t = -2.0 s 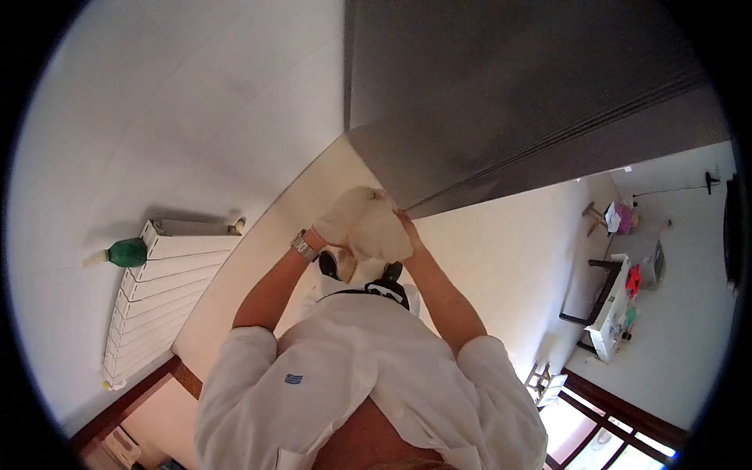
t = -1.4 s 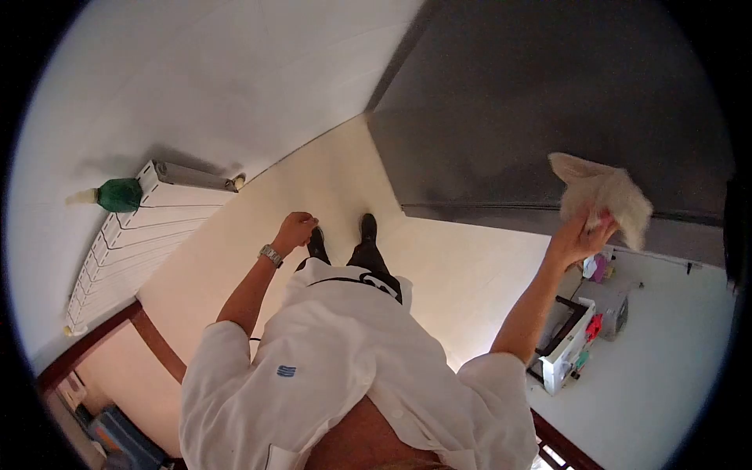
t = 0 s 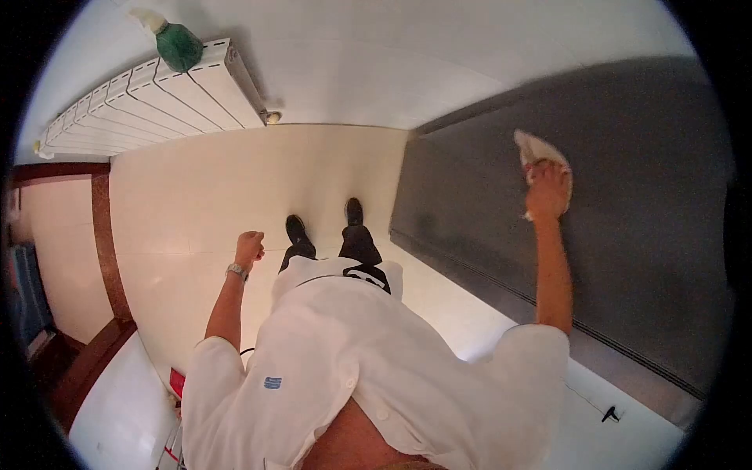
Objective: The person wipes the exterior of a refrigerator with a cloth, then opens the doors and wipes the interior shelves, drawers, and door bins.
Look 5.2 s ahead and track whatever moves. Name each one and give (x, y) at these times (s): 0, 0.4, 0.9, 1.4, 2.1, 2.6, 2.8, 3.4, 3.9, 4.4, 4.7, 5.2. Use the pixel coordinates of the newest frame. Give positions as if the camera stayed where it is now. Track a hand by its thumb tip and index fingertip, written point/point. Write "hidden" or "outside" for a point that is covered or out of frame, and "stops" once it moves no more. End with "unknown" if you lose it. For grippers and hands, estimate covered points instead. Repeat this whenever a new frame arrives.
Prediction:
beige cleaning cloth: (545, 164) (523, 109) (464, 178) (490, 140) (446, 148) (431, 231) (443, 157) (420, 187) (429, 159) (413, 181) (406, 213) (415, 139)
left hand: (263, 230)/(264, 237) (283, 252)/(287, 258) (301, 254)/(305, 261) (298, 268)/(300, 276) (328, 283)/(326, 290) (328, 280)/(325, 287) (328, 282)/(325, 289) (330, 286)/(326, 290) (326, 284)/(323, 289) (323, 290)/(317, 292) (325, 280)/(320, 283) (324, 287)/(318, 289)
right hand: (540, 181)/(545, 158) (521, 122)/(520, 105) (461, 187)/(462, 174) (493, 153)/(488, 136) (448, 162)/(442, 152) (434, 234)/(431, 228) (443, 167)/(439, 156) (419, 196)/(419, 191) (425, 169)/(422, 160) (409, 189)/(409, 183) (406, 212)/(403, 206) (413, 148)/(413, 141)

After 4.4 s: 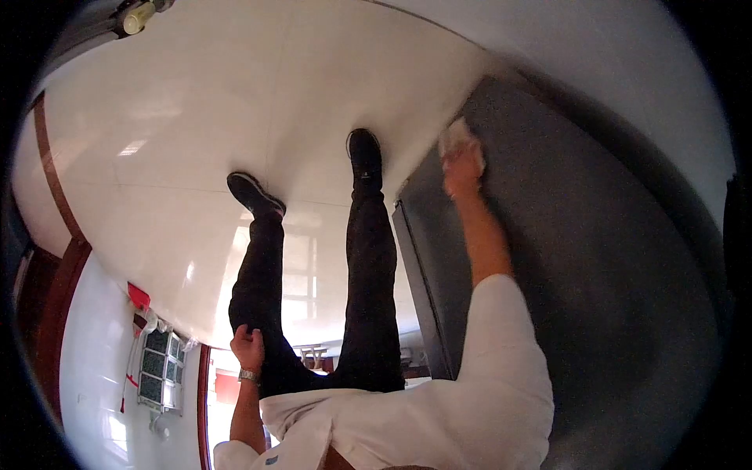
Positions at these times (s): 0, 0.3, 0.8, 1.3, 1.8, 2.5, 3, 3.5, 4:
beige cleaning cloth: (461, 143) (427, 189) (498, 85) (433, 158) (483, 125) (420, 283) (404, 223) (399, 207) (419, 286)
left hand: (255, 327)/(248, 325) (259, 320)/(252, 319) (255, 331)/(248, 329) (252, 334)/(250, 335) (249, 324)/(246, 331) (228, 327)/(225, 326) (239, 330)/(234, 326) (235, 338)/(230, 335) (237, 357)/(238, 350)
right hand: (448, 155)/(452, 142) (428, 188)/(427, 174) (488, 98)/(494, 85) (423, 175)/(423, 162) (467, 139)/(473, 126) (410, 301)/(418, 288) (404, 234)/(406, 221) (390, 223)/(392, 213) (414, 302)/(422, 288)

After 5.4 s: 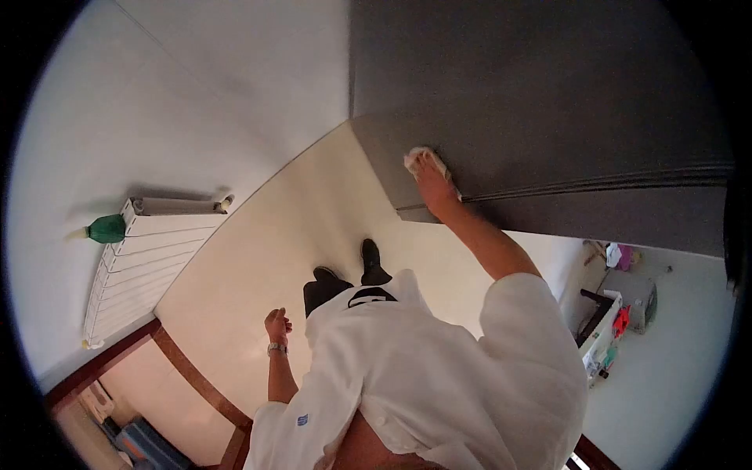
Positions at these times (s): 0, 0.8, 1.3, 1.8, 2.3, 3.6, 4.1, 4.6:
beige cleaning cloth: (425, 163) (380, 3) (387, 133) (410, 157) outside (665, 165) (660, 167) (658, 170)
left hand: (282, 306)/(282, 312) (232, 279)/(232, 285) (265, 314)/(263, 321) (255, 265)/(256, 271) (239, 279)/(237, 284) (422, 146)/(410, 143) (445, 131)/(437, 132) (443, 131)/(435, 137)
right hand: (429, 182)/(418, 166) (384, 12)/outside (391, 150)/(387, 136) (415, 169)/(406, 155) outside (639, 184)/(657, 169) (641, 187)/(654, 169) (639, 182)/(646, 171)

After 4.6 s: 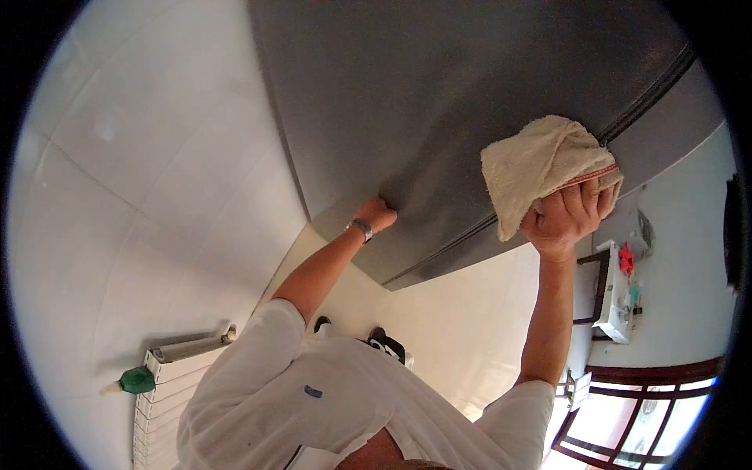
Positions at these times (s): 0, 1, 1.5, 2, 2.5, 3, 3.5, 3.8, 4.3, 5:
beige cleaning cloth: (548, 167) (519, 163) (447, 171) (422, 198) (343, 181) (363, 202) (341, 192) (349, 210) (381, 241) (361, 158)
left hand: (387, 212)/(383, 219) (413, 224)/(401, 229) (419, 190)/(436, 209) (439, 202)/(436, 171) (381, 181)/(379, 174) (388, 202)/(385, 189) (361, 184)/(355, 178) (367, 204)/(362, 201) (389, 218)/(382, 215) (378, 152)/(358, 141)
right hand: (536, 186)/(537, 175) (504, 189)/(509, 169) (438, 207)/(440, 182) (429, 242)/(430, 220) (444, 326)/(445, 315) (440, 401)/(437, 402) (466, 368)/(463, 366) (418, 395)/(415, 395) (392, 418)/(389, 417) (442, 424)/(438, 422)

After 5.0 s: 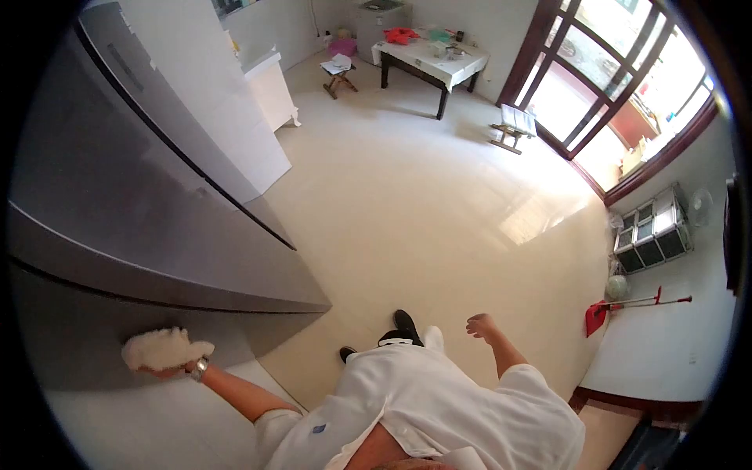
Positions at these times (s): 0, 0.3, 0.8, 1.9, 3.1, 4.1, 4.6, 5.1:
beige cleaning cloth: (165, 350) hidden hidden (112, 370) (96, 371) (243, 342) (225, 348) (315, 309)
right hand: (468, 319)/(466, 320) (461, 327)/(459, 328) (455, 334)/(452, 334) (454, 324)/(452, 325) (449, 330)/(448, 332) (445, 349)/(443, 350) (443, 300)/(441, 302) (306, 300)/(289, 297)

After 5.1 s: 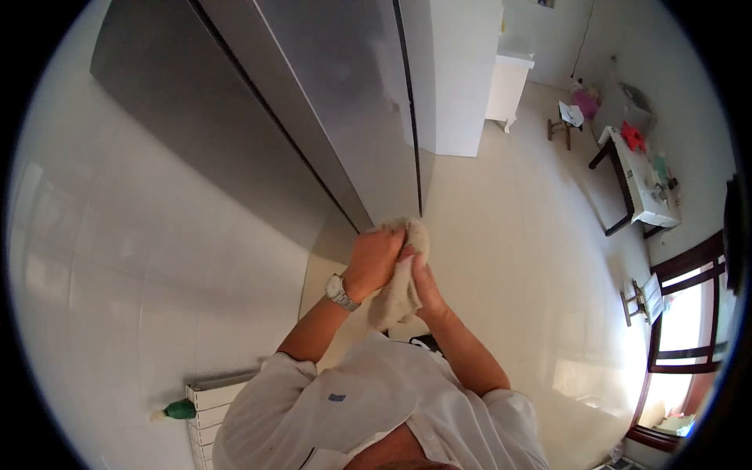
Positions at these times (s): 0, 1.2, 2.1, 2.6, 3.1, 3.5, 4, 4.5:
beige cleaning cloth: (402, 270) (379, 178) outside (385, 74) (383, 227) (388, 230) (394, 258) (398, 273)
left hand: (407, 244)/(398, 236) (283, 141)/(279, 156) (278, 145)/(272, 146) (269, 155)/(267, 163) (255, 151)/(246, 148) (248, 177)/(233, 149) (298, 177)/(271, 166) (322, 190)/(298, 181)
right hand: (404, 258)/(393, 243) (377, 168)/(377, 162) unknown

